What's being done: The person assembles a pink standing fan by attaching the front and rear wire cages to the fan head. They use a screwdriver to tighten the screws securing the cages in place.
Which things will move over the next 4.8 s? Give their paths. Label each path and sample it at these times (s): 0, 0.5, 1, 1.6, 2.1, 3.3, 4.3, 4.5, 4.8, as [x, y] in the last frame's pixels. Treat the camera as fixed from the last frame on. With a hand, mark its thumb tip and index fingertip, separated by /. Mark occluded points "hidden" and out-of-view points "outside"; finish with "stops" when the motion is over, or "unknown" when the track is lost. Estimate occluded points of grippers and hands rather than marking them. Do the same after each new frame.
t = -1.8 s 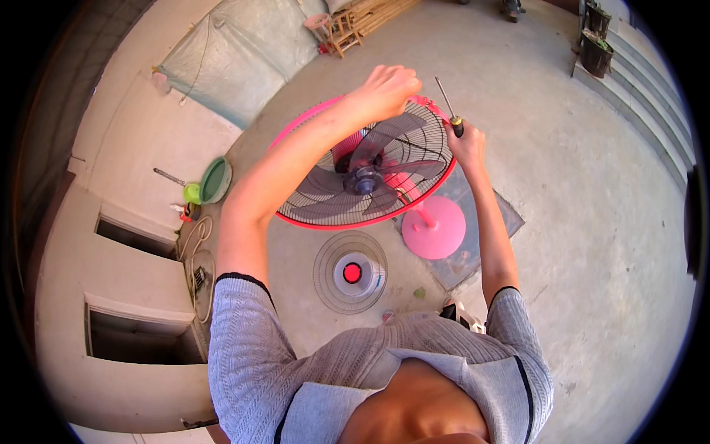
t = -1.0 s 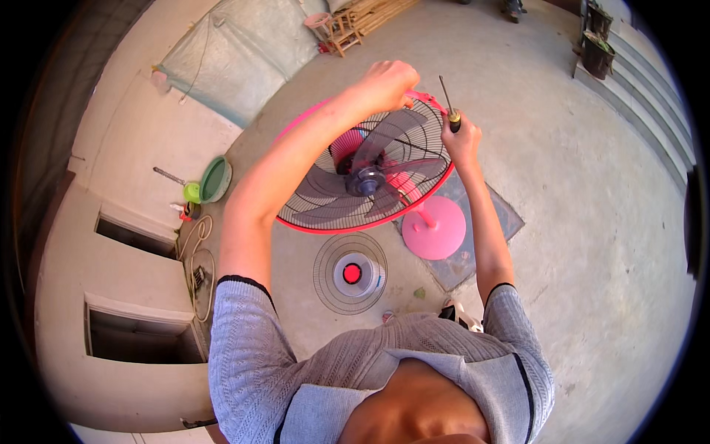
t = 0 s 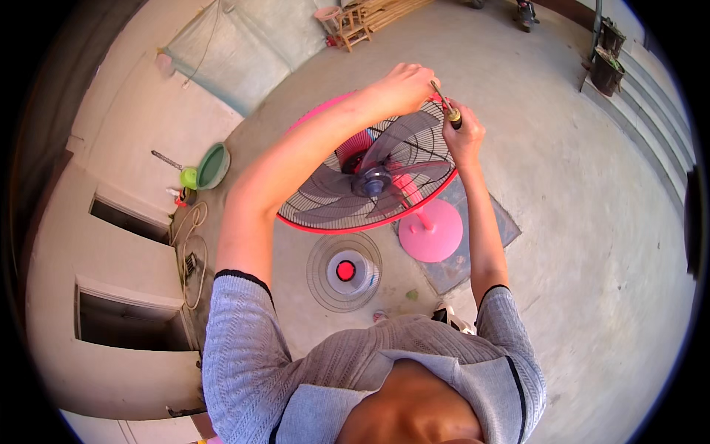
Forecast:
screwdriver with black and yellow handle: [451, 112] [459, 104] [460, 110] [459, 109] [464, 114] [474, 111] [486, 129] [489, 136] [483, 136]
left hand: [423, 93]/[428, 93] [427, 96]/[426, 89] [426, 99]/[425, 92] [412, 100]/[399, 89] [344, 105]/[348, 79] [286, 151]/[264, 125] [295, 205]/[297, 207] [291, 205]/[286, 200] [279, 197]/[275, 190]
right hand: [448, 111]/[450, 101] [448, 106]/[453, 102] [448, 111]/[452, 106] [446, 109]/[450, 105] [445, 117]/[453, 106] [454, 114]/[462, 103] [470, 135]/[477, 133] [470, 143]/[477, 134] [466, 146]/[477, 141]

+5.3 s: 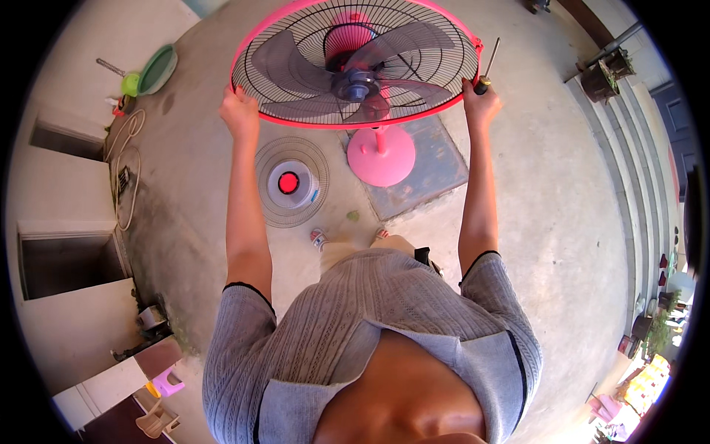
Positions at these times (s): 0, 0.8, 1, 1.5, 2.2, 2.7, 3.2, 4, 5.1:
screwdriver with black and yellow handle: [485, 79] [501, 87] [503, 86] [510, 87] [511, 68] [449, 28] [453, 11] [520, 44] [418, 142]
pink standing fan: [356, 85] [377, 87] [384, 89] [390, 90] [385, 85] [370, 88] stops
left hand: [242, 89]/[238, 85] [243, 67]/[243, 44] [245, 66]/[246, 43] [259, 60]/[246, 37] [319, 22]/outside [312, 14]/outside [309, 17]/outside [292, 20]/outside [360, 146]/[368, 127]
right hand: [464, 82]/[476, 85] [480, 89]/[484, 86] [482, 89]/[488, 85] [488, 86]/[494, 82] [488, 65]/[504, 62] [441, 27]/[445, 3] [424, 10]/outside [491, 26]/[498, 23] [406, 157]/[405, 147]

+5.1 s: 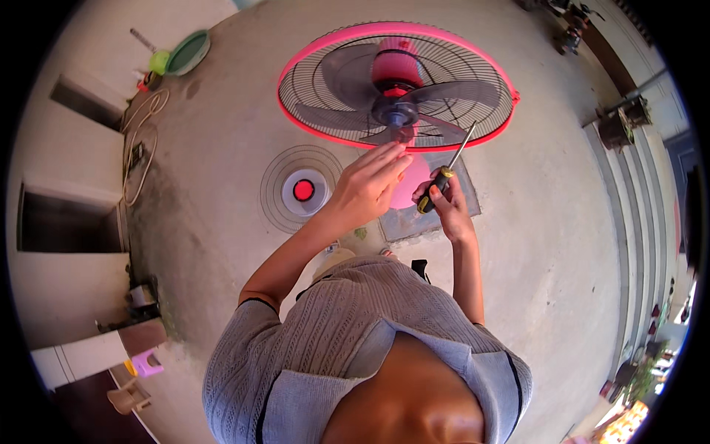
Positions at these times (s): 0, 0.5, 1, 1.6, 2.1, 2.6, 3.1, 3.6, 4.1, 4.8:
screwdriver with black and yellow handle: [444, 175] [380, 239] [392, 269] [382, 272] [341, 238] [364, 236] [395, 325] [481, 274] [570, 141] [551, 118]
black wire front cage with red center cap: [303, 190] [303, 190] [303, 190] [300, 185] [237, 186] [270, 205] [330, 298] [376, 246] [441, 155] [425, 161]
left hand: [392, 173]/[404, 156] [299, 248]/[282, 243] [321, 242]/[322, 221] [301, 220]/[305, 210] [189, 220]/[191, 210] [186, 254]/[188, 236] [292, 318]/[313, 308] [260, 180]/[266, 164] [357, 157]/[377, 152] [360, 147]/[378, 133]
right hand: [431, 189]/[431, 178] [375, 247]/[378, 245] [385, 276]/[388, 272] [374, 280]/[378, 277] [333, 230]/[336, 229] [357, 227]/[350, 223] [393, 325]/[398, 308] [455, 274]/[457, 275] [544, 138]/[545, 138] [520, 127]/[523, 126]

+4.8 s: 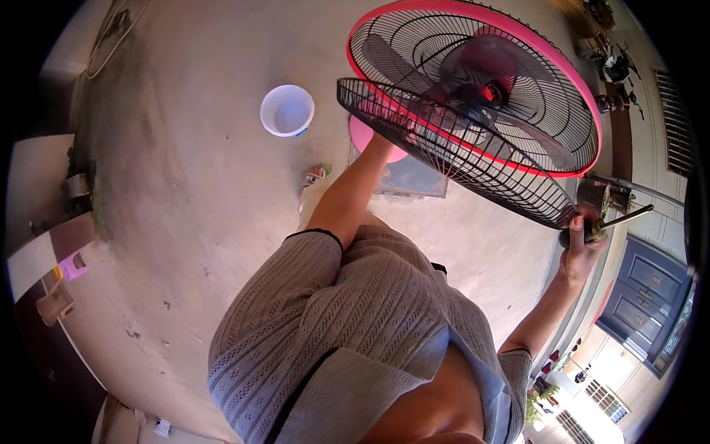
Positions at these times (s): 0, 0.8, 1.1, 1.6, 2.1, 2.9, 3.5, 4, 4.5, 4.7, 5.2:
screwdriver with black and yellow handle: [599, 226] [580, 258] [579, 256] [586, 248] [607, 201] [602, 152] [604, 159] [608, 153] [609, 163] [615, 166] [620, 173]
black wire front cage with red center cap: [453, 152] [427, 175] [424, 174] [425, 172] [435, 141] [446, 104] [449, 107] [455, 99] [464, 106] [471, 107] [474, 111]
pink standing fan: [472, 102] [472, 102] [472, 102] [472, 102] [472, 102] [479, 88] [476, 99] [479, 88] [482, 96] [475, 96] [464, 95]
left hand: [385, 99]/[411, 94] [351, 124]/[377, 123] [345, 127]/[371, 127] [351, 117]/[375, 116] [365, 96]/[384, 94] [367, 91]/[393, 88] [370, 91]/[395, 88] [363, 83]/[377, 82] [332, 46]/[360, 46] [340, 45]/[370, 48] [345, 57]/[369, 44]
right hand: [577, 214]/[574, 208] [560, 243]/[554, 235] [553, 239]/[552, 233] [561, 228]/[557, 222] [581, 184]/[579, 180] [584, 138]/[599, 120] [586, 144]/[595, 125] [591, 132]/[597, 118] [593, 138]/[599, 125] [599, 146]/[605, 130] [604, 149]/[609, 132]

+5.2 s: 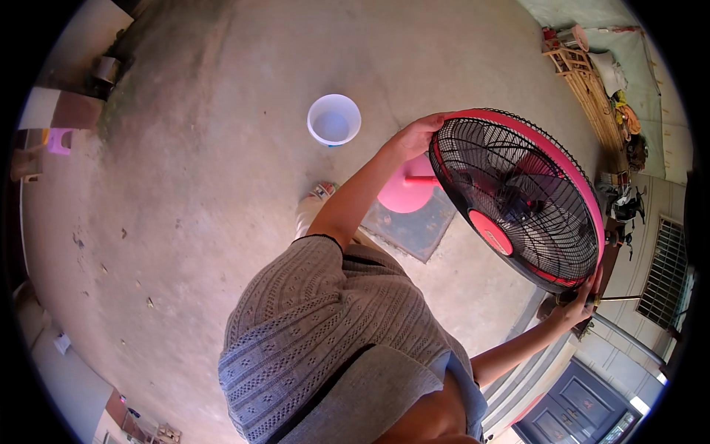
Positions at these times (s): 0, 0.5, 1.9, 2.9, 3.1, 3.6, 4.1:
screwdriver with black and yellow handle: [596, 300] [593, 311] [569, 301] [570, 302] [569, 303] [563, 292] [559, 277]
black wire front cage with red center cap: [506, 211] [508, 216] [507, 213] [509, 208] [511, 213] [520, 217] [538, 236]
pink standing fan: [519, 200] [521, 203] [524, 213] [526, 205] [533, 217] [565, 238] [592, 286]
left hand: [443, 117]/[461, 117] [446, 128]/[458, 125] [439, 120]/[450, 117] [447, 117]/[452, 106] [479, 113]/[487, 101] [494, 114]/[496, 102] [582, 232]/[611, 209]
right hand: [592, 279]/[600, 268] [590, 288]/[597, 278] [571, 282]/[590, 278] [573, 282]/[591, 277] [570, 283]/[589, 280] [563, 274]/[586, 273] [558, 263]/[585, 265]

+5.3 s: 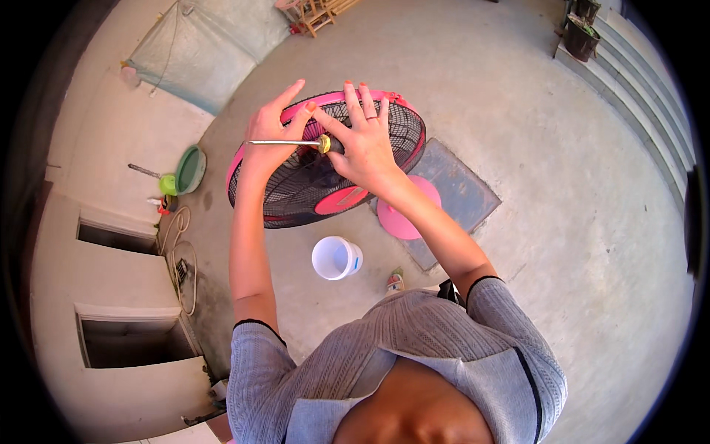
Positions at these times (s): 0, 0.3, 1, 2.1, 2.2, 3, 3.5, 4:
screwdriver with black and yellow handle: [317, 144] [317, 148] [435, 156] [432, 144] [430, 146] [432, 138] stops
black wire front cage with red center cap: [330, 176] [335, 175] [346, 173] stops
pink standing fan: [322, 159] [329, 158] [344, 156] [340, 159] stops
left hand: [308, 108]/[298, 88] [311, 109]/[307, 97] [306, 110]/[301, 96] [299, 123]/[298, 105] [299, 123]/[297, 106] [304, 121]/[302, 107] stops
right hand: [329, 145]/[315, 110] [328, 148]/[321, 110] [424, 150]/[422, 149] [418, 135]/[410, 132] [417, 136]/[409, 134] [420, 130]/[414, 124] stops

